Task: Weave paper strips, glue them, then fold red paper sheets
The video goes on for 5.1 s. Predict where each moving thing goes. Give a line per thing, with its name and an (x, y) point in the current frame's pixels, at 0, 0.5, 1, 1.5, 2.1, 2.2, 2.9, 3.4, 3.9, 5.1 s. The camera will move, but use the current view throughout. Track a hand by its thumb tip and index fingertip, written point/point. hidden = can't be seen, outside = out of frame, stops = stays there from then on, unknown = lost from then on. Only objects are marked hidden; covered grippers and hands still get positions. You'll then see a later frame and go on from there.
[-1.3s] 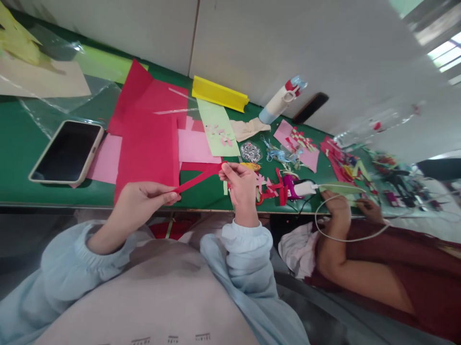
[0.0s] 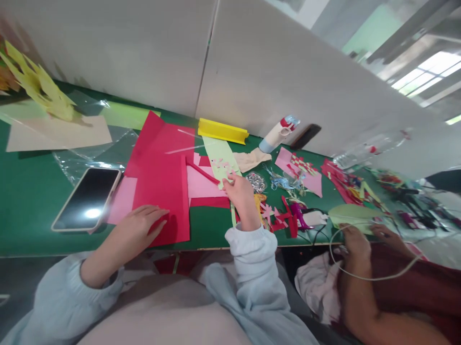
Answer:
rectangular red paper sheet: (163, 196) (162, 196) (170, 197) (181, 240) (177, 235) (176, 235) (177, 235) (176, 236) (177, 238) (173, 239)
left hand: (166, 222)/(170, 215) (166, 228)/(171, 216) (171, 232)/(176, 218) (160, 241)/(168, 225) (160, 249)/(170, 229) (160, 248)/(169, 228) (156, 238)/(161, 219) (152, 239)/(156, 220) stops
right hand: (221, 182)/(222, 182) (195, 217)/(194, 227) (200, 228)/(200, 225) (232, 216)/(226, 212) (189, 241)/(187, 225) (185, 242)/(185, 223) unknown

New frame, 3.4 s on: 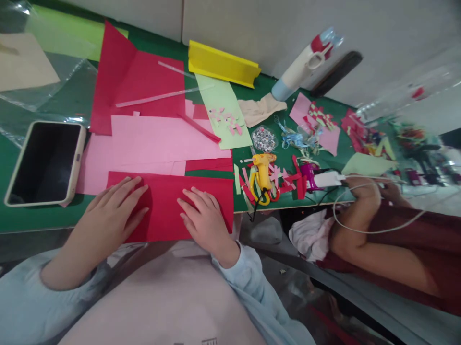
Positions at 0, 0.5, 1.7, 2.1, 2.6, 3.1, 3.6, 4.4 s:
left hand: (142, 209)/(145, 188) (141, 210)/(146, 188) (141, 208)/(146, 190) (146, 195)/(155, 172) (148, 196)/(158, 174) (143, 201)/(160, 176) (199, 209)/(213, 189) (203, 213)/(215, 193)
right hand: (184, 212)/(177, 200) (222, 184)/(217, 179) (223, 184)/(220, 178) (219, 183)/(215, 178) (220, 186)/(214, 184) (219, 192)/(212, 188) (219, 200)/(210, 188) (212, 211)/(215, 190)

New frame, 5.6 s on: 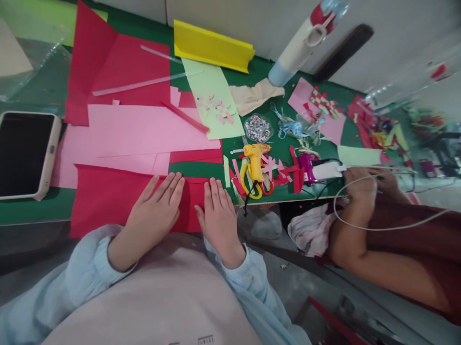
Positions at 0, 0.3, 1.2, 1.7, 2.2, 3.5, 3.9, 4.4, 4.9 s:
left hand: (175, 203)/(185, 180) (176, 206)/(184, 182) (173, 209)/(170, 179) (160, 209)/(154, 177) (159, 210)/(153, 178) unknown
right hand: (197, 205)/(205, 182) (195, 203)/(198, 181) (183, 204)/(184, 180) (176, 205)/(175, 181) (163, 206)/(166, 180) (191, 204)/(201, 180) (184, 203)/(192, 179) (164, 200)/(175, 175) (162, 199)/(168, 175)

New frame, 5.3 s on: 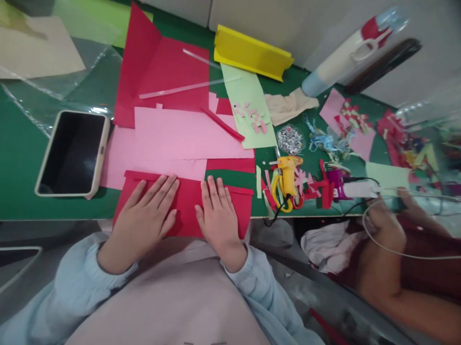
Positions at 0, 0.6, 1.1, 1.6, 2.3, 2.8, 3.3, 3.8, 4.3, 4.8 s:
left hand: (174, 210)/(181, 181) (158, 205)/(168, 177) (165, 209)/(165, 179) (160, 213)/(174, 191) (155, 188)/(164, 174) (147, 213)/(167, 198) (147, 205)/(159, 193) (150, 211)/(155, 186) (156, 213)/(153, 189) (157, 212)/(150, 186)
right hand: (197, 205)/(202, 181) (198, 205)/(203, 182) (198, 205)/(202, 182) (184, 207)/(186, 183) (195, 182)/(191, 179) (223, 196)/(218, 187) (199, 190)/(194, 184) (169, 187)/(165, 186) (164, 191)/(159, 187) (163, 191)/(159, 187)

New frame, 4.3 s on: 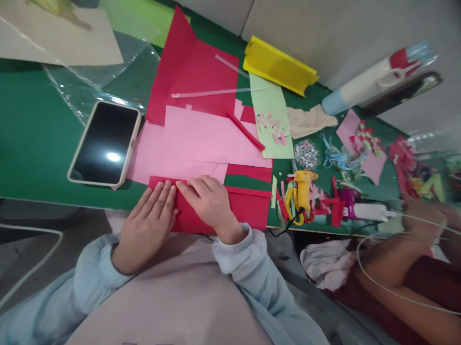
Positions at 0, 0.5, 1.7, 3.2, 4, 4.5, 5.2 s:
left hand: (174, 211)/(178, 187) (175, 210)/(176, 184) (175, 210)/(173, 182) (177, 206)/(183, 179) (176, 207)/(183, 178) (176, 208)/(188, 181) (178, 209)/(183, 181)
right hand: (185, 189)/(179, 185) (184, 190)/(178, 185) (186, 191)/(180, 184) (205, 204)/(210, 182) (226, 206)/(234, 186) (224, 208)/(238, 189) (199, 211)/(208, 187)

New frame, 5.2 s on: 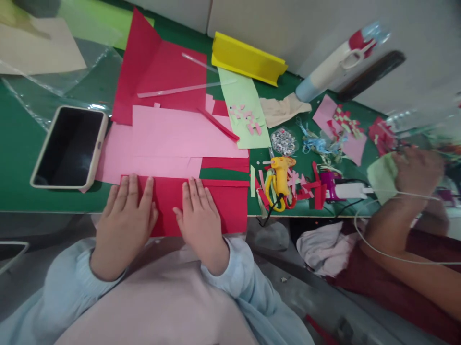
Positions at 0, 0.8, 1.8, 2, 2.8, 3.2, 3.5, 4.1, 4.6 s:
rectangular red paper sheet: (178, 207) (178, 207) (180, 207) (180, 207) (176, 211) (174, 231) (179, 248) (185, 262) (182, 252)
left hand: (154, 207)/(153, 177) (145, 207)/(142, 178) (162, 208)/(170, 179) (162, 208)/(170, 178) (156, 203)/(162, 187) (146, 199)/(144, 187) (137, 215)/(131, 212) (132, 245)/(124, 227) (123, 253)/(112, 250)
right hand: (175, 207)/(184, 183) (168, 209)/(173, 182) (191, 205)/(197, 181) (212, 202)/(219, 181) (243, 193)/(238, 180) (247, 198)/(238, 193) (250, 214)/(245, 209) (253, 243)/(255, 232) (256, 241)/(258, 245)

